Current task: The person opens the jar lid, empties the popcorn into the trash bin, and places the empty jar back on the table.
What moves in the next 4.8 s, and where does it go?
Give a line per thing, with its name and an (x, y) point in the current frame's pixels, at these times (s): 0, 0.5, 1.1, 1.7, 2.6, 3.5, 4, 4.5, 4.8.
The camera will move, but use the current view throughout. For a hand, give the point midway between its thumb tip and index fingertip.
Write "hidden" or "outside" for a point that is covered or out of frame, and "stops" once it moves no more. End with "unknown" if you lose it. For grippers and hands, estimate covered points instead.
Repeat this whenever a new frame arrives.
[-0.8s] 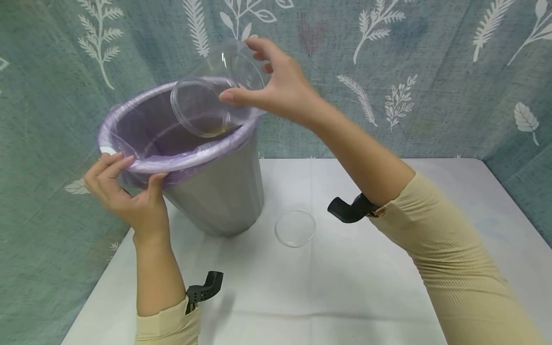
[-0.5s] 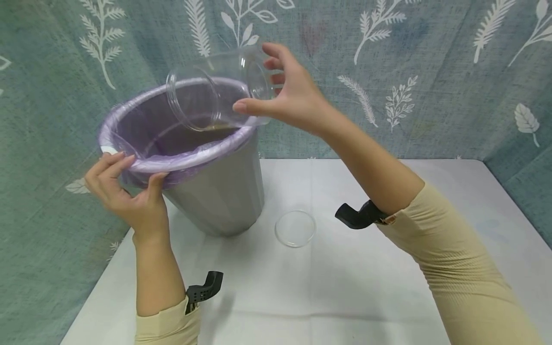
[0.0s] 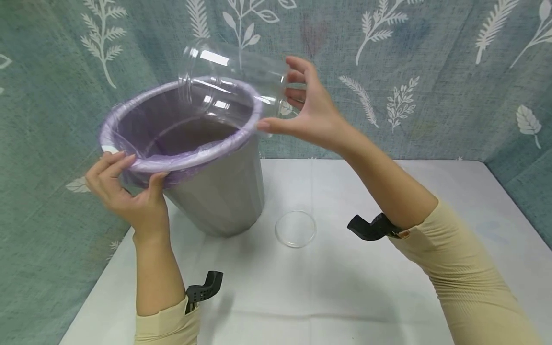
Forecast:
clear plastic jar: (235, 84) (256, 86) (275, 108) (289, 128) (337, 159) (363, 202) (371, 211) (378, 211) (383, 215)
right hand: (263, 92) (276, 106) (284, 130) (292, 152) (335, 179) (365, 214) (373, 223) (378, 225) (381, 226)

